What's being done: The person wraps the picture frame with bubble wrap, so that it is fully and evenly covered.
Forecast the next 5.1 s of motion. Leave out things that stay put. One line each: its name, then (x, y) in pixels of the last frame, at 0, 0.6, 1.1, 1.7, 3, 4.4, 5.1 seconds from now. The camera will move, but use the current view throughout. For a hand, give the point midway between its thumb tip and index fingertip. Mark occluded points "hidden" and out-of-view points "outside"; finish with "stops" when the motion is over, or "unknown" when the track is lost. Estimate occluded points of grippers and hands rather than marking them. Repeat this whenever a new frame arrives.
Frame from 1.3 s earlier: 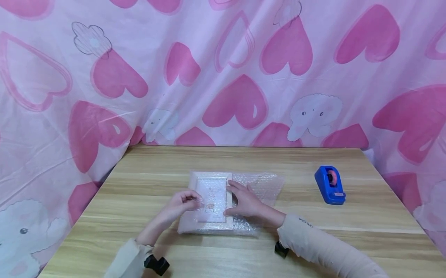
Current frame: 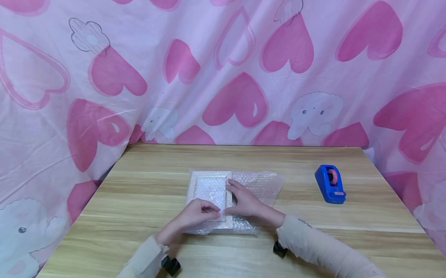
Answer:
left hand: (220, 216) (220, 222) (217, 215) (197, 196) (206, 195) (206, 195) unknown
right hand: (225, 200) (225, 199) (224, 203) (224, 203) (225, 200) (261, 180) (285, 175)

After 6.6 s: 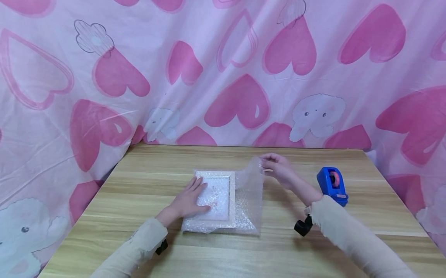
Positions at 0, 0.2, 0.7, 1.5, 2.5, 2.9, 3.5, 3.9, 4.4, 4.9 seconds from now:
bubble wrap sheet: (226, 200) (221, 200) (217, 202) stops
right hand: (262, 162) (246, 162) (218, 176) (211, 187) (211, 186) (245, 185) (241, 195) (234, 193) (229, 195) (232, 181)

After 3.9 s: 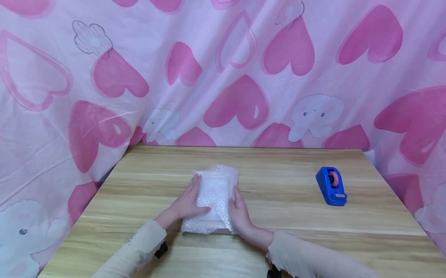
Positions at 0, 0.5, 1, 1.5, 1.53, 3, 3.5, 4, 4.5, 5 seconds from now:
right hand: (233, 193) (229, 196) (231, 182) (222, 185) (222, 185) (221, 193) unknown

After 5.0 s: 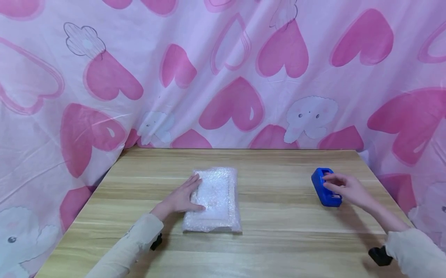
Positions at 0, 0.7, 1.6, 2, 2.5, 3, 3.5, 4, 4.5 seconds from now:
piece of clear tape: hidden hidden hidden hidden (336, 189) (336, 195) (338, 207) (337, 208) (336, 203)
right hand: (326, 183) (338, 196) (338, 196) (338, 196) (342, 193) (343, 201) (342, 216) (339, 221) (346, 226)

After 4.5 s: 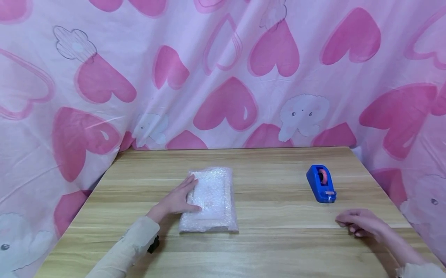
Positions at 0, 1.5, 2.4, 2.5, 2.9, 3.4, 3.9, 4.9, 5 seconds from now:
piece of clear tape: (330, 198) (329, 198) (296, 184) (289, 184) (241, 184) (201, 190) stops
right hand: (340, 221) (333, 198) (299, 183) (292, 181) (243, 182) (202, 189) (201, 190) (203, 193) (203, 194)

